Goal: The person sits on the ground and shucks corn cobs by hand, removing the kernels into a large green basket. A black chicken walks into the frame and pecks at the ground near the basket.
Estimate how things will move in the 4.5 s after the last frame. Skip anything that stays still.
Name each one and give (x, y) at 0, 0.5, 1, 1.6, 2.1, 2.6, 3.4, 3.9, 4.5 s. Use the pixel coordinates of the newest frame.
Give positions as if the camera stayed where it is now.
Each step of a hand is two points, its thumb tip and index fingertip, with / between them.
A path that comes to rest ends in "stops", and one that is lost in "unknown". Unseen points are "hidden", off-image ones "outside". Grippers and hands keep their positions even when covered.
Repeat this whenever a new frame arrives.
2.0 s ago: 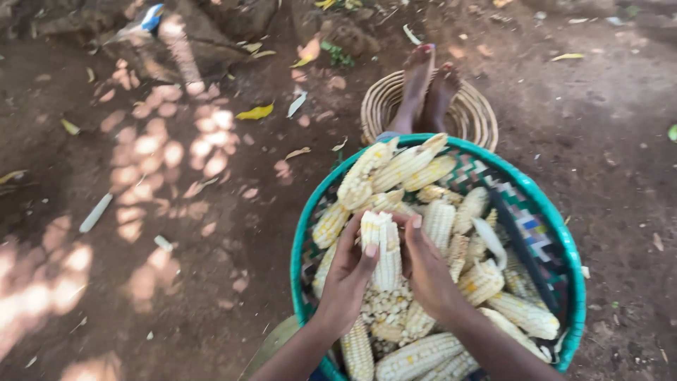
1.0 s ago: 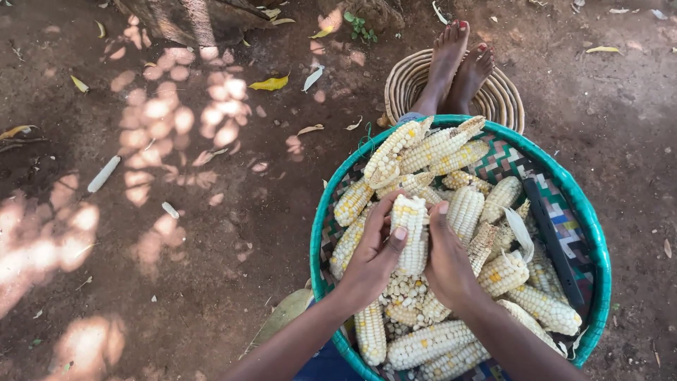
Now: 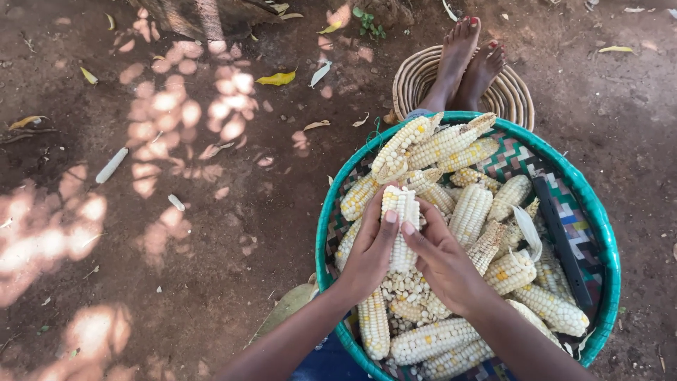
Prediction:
left hand: (393, 214)/(394, 181) (408, 222)/(400, 186) (391, 215)/(385, 175) (389, 213)/(382, 175) (402, 221)/(388, 177) (394, 217)/(379, 177) (388, 217)/(377, 176) (386, 216)/(378, 176) (407, 228)/(397, 186)
right hand: (405, 229)/(401, 196) (417, 207)/(406, 194) (415, 219)/(404, 195) (432, 209)/(402, 195) (421, 208)/(402, 186) (407, 224)/(409, 195) (406, 227)/(396, 199) (405, 222)/(398, 199) (432, 209)/(410, 200)

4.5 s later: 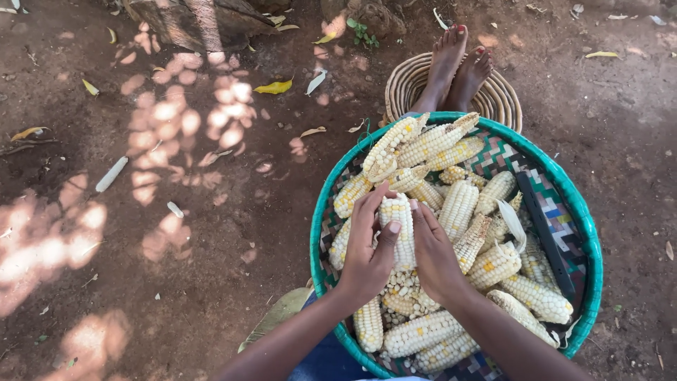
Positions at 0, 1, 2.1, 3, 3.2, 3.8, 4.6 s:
short white corn cob: (398, 232) (387, 222) (383, 216) (371, 208) (371, 209) (394, 216) (395, 213)
left hand: (394, 222)/(384, 183) (373, 208)/(364, 169) (390, 208)/(383, 191) (353, 195)/(361, 189) (351, 196)/(366, 184) (380, 210)/(384, 179) (380, 211)/(379, 178)
right hand: (420, 206)/(399, 199) (403, 215)/(398, 198) (391, 228)/(393, 221) (411, 214)/(411, 196) (396, 224)/(398, 205) (410, 209)/(402, 196) (388, 212)/(391, 184)

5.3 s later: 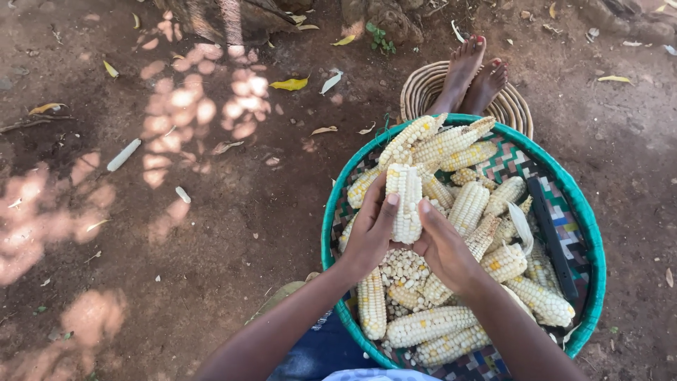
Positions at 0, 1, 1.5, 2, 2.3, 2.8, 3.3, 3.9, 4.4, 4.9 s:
short white corn cob: (404, 203) (404, 202) (406, 202) (405, 202) (405, 202) (403, 201) (405, 204) (404, 202) (383, 189) (394, 198)
left hand: (393, 196)/(386, 170) (393, 198)/(386, 167) (393, 197)/(387, 166) (395, 197)/(385, 166) (395, 199)/(384, 169) (397, 198)/(387, 166) (398, 197)/(390, 168) (394, 197)/(388, 169) (376, 189)/(361, 159) (384, 193)/(372, 165)
right hand: (424, 200)/(386, 194) (417, 203)/(393, 190) (419, 213)/(400, 191) (417, 203)/(393, 188) (416, 208)/(396, 192) (413, 212)/(394, 191) (425, 209)/(402, 201) (413, 202)/(411, 190) (423, 200)/(428, 172) (410, 208)/(411, 203)

